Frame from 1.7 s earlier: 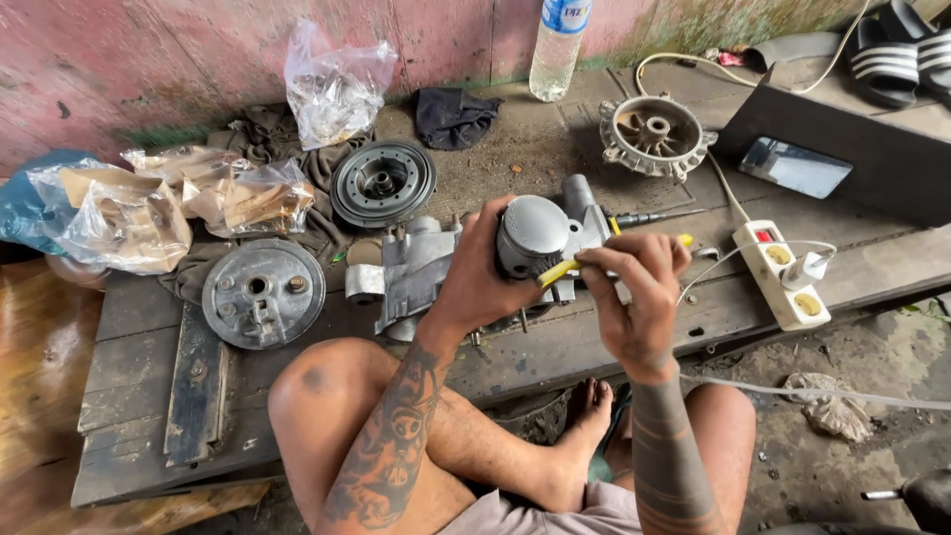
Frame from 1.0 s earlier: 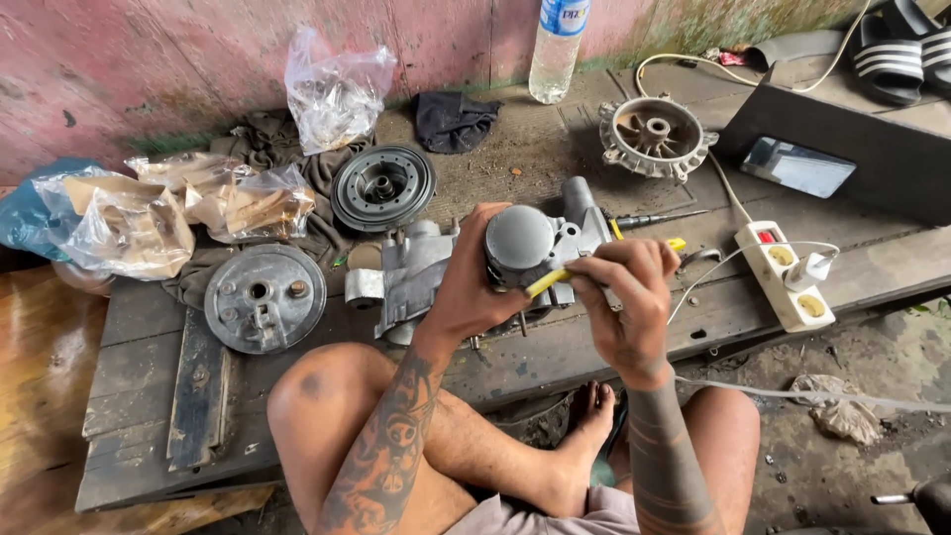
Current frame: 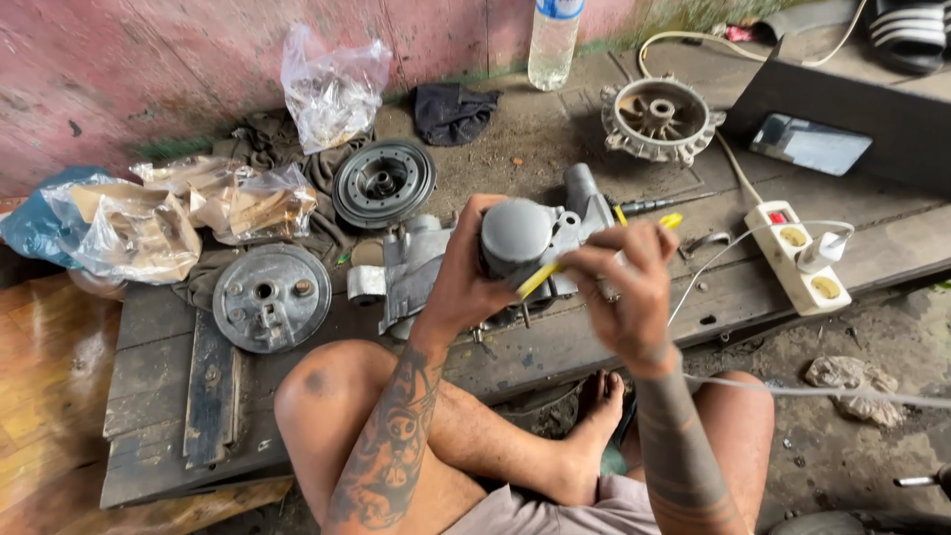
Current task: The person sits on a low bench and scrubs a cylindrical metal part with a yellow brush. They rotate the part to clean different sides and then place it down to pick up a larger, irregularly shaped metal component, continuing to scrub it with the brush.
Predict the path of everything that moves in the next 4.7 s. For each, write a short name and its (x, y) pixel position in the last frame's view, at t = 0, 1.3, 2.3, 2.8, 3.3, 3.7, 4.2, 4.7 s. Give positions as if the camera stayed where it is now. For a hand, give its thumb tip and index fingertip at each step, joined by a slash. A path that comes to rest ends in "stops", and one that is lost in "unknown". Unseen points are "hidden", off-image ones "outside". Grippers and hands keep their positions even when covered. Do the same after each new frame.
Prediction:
yellow brush: (597, 256) (600, 263) (629, 242) (628, 239) (611, 259) (629, 244) (603, 257) (599, 260)
left hand: (542, 272)/(514, 209) (529, 280)/(506, 219) (526, 295)/(517, 201) (535, 278)/(510, 210) (526, 286)/(519, 196) (541, 278)/(512, 218) (527, 286)/(518, 193) (522, 298)/(514, 203)
right hand: (565, 263)/(562, 259) (568, 269)/(567, 264) (599, 248)/(597, 243) (598, 245)/(597, 239) (574, 266)/(571, 266) (597, 250)/(597, 240) (570, 262)/(562, 263) (567, 269)/(565, 264)

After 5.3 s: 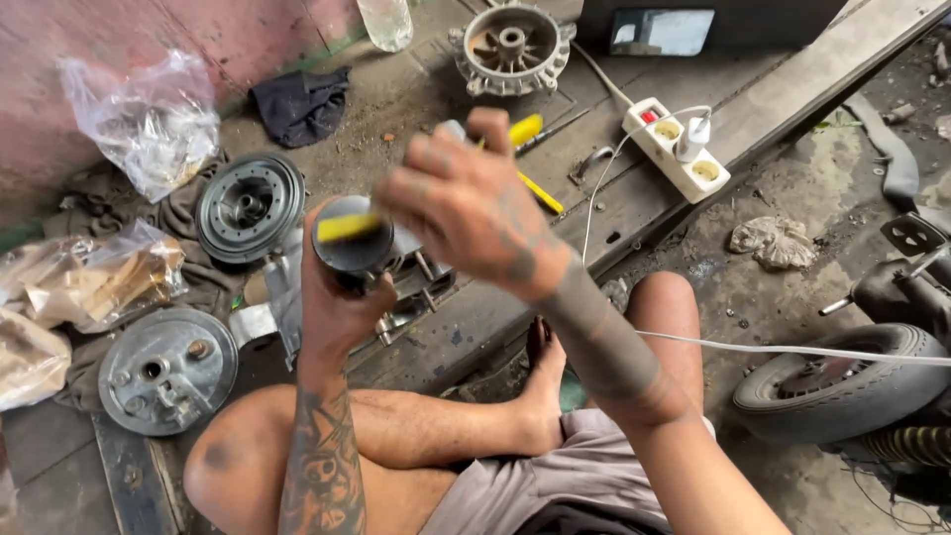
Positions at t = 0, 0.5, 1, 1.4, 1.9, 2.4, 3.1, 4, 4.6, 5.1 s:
cylindrical metal piston: (352, 244) (345, 245) (360, 236) (379, 234) (379, 228) (379, 225) (370, 230) (379, 230) stops
yellow brush: (428, 181) (404, 176) (393, 152) (397, 105) (353, 89) (377, 51) (387, 37) (412, 61) (412, 91) (403, 91)
left hand: (383, 285)/(353, 206) (389, 280)/(354, 220) (389, 277)/(356, 208) (398, 283)/(367, 206) (402, 273)/(373, 209) (404, 269)/(370, 198) (397, 268)/(363, 199) (400, 274)/(365, 198) (411, 267)/(369, 200) (412, 270)/(368, 197)
right hand: (373, 195)/(391, 203) (342, 211)/(375, 220) (363, 143)/(393, 150) (361, 166)/(369, 161) (323, 173)/(338, 150) (364, 102)/(371, 103) (359, 135)/(379, 100) (381, 138)/(410, 130) (388, 142)/(417, 150) (366, 141)/(403, 145)

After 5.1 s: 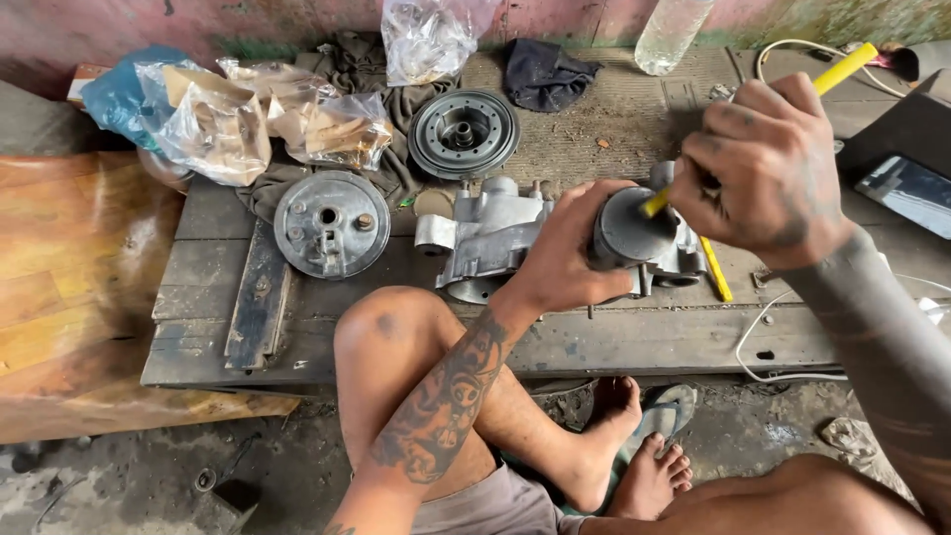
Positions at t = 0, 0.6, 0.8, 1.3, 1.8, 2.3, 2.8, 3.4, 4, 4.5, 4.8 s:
yellow brush: (758, 131) (720, 149) (744, 135) (745, 136) (744, 135) (757, 124) (772, 119) (779, 125) (756, 161) (769, 141) (762, 149)
right hand: (684, 153)/(710, 174) (650, 178)/(678, 214) (669, 157)/(698, 197) (677, 155)/(698, 192) (670, 149)/(700, 193) (670, 150)/(692, 185) (687, 130)/(718, 170) (686, 155)/(709, 200) (675, 183)/(692, 209) (695, 140)/(727, 172) (686, 150)/(719, 186)

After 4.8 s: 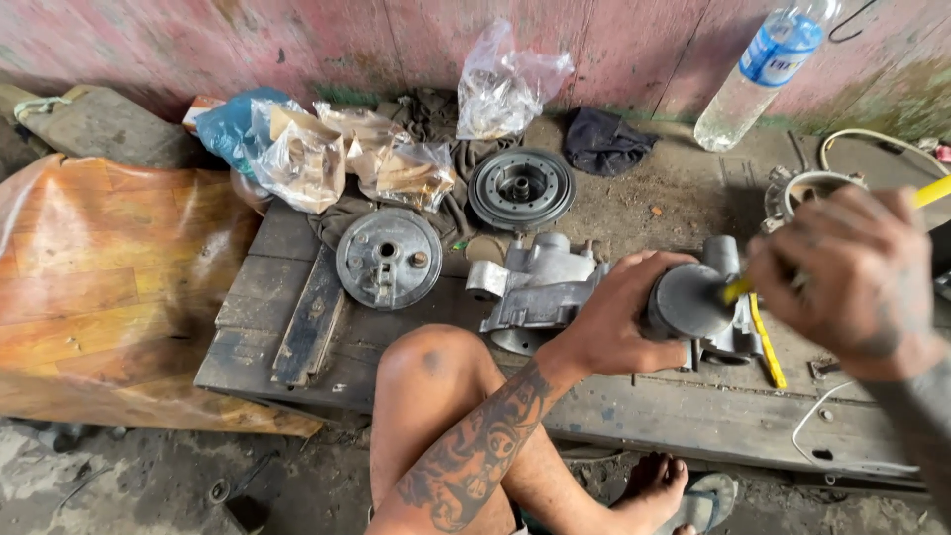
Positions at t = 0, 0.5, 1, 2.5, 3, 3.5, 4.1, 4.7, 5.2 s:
cylindrical metal piston: (691, 303) (694, 301) (697, 301) (665, 298) (665, 305) (663, 305) (681, 311) (678, 299) (684, 301)
yellow brush: (837, 239) (830, 236) (843, 253) (760, 247) (754, 253) (762, 229) (788, 203) (813, 266) (803, 229)
right hand: (755, 231)/(788, 270) (759, 222)/(788, 258) (780, 229)/(808, 264) (664, 281)/(690, 290) (673, 290)/(690, 296) (682, 249)/(708, 280) (701, 222)/(711, 261) (724, 279)/(742, 301) (728, 236)/(742, 277)

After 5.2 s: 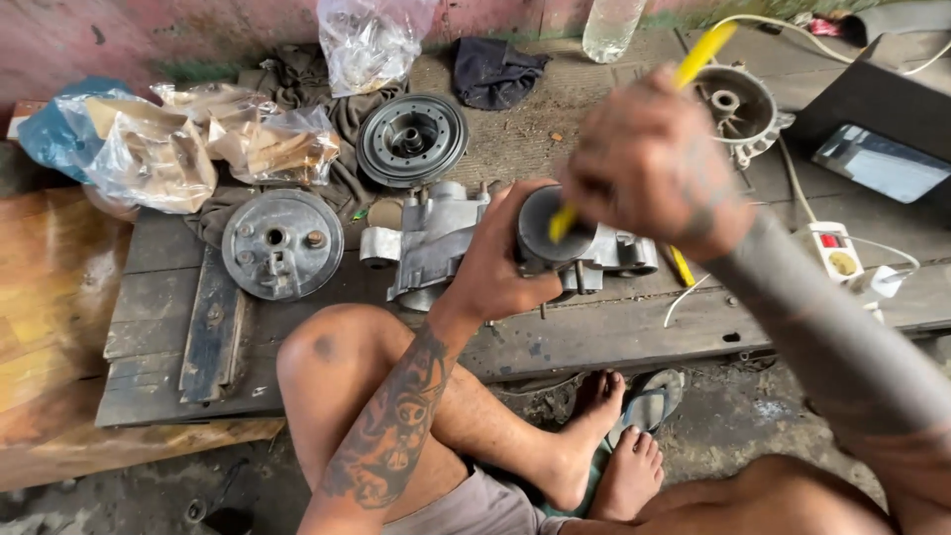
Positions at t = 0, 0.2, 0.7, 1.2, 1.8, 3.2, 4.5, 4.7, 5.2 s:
cylindrical metal piston: (553, 229) (548, 227) (535, 221) (540, 219) (559, 224) (564, 225) (423, 194) (462, 216) (465, 227)
yellow brush: (640, 131) (579, 166) (651, 197) (693, 176) (730, 125) (706, 126) (624, 279) (591, 285) (619, 269)
left hand: (552, 277)/(563, 195) (562, 280)/(545, 252) (573, 281)/(558, 190) (548, 267)/(553, 194) (553, 274)/(566, 195) (563, 275)/(569, 194) (384, 215)/(452, 152) (428, 232)/(506, 197) (432, 241)/(492, 202)
right hand: (573, 154)/(596, 193) (500, 206)/(533, 220) (567, 205)/(586, 238) (626, 157)/(653, 184) (631, 114)/(678, 151) (580, 130)/(629, 164) (582, 287)/(576, 260) (546, 281)/(546, 262) (560, 302)/(531, 269)

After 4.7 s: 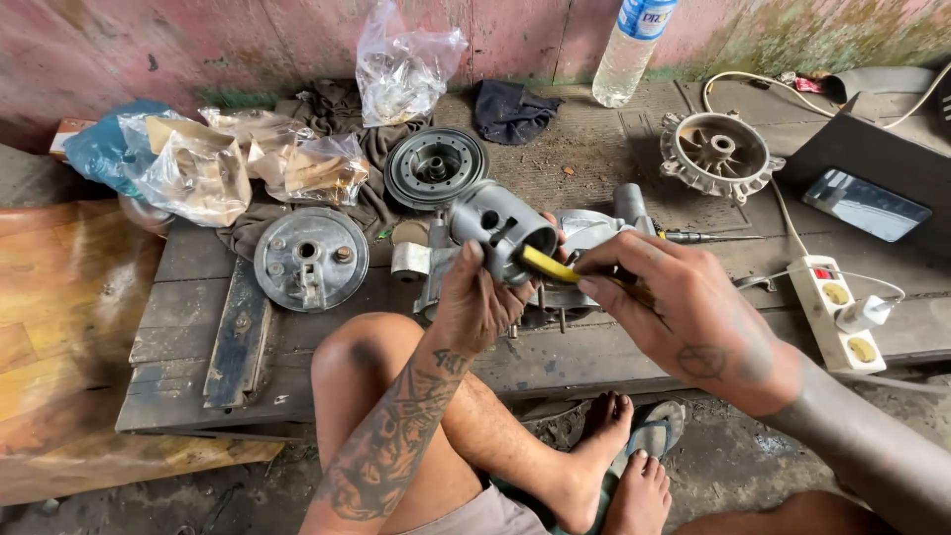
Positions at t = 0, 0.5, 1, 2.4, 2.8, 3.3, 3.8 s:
cylindrical metal piston: (502, 232) (502, 243) (532, 258) (516, 228) (512, 234) (541, 232) (527, 242)
yellow brush: (624, 290) (656, 270) hidden (620, 279) (614, 271) (609, 269) (598, 272)
left hand: (475, 243)/(540, 217) (474, 253)/(525, 222) (504, 282)/(545, 211) (499, 239)/(516, 211) (495, 247)/(515, 202) (535, 246)/(541, 203) (507, 266)/(535, 204)
right hand: (584, 286)/(583, 270) (604, 298)/(577, 271) (617, 305)/(584, 278) (638, 298)/(581, 255) (621, 286)/(568, 254) (637, 290)/(597, 263) (617, 299)/(582, 251)

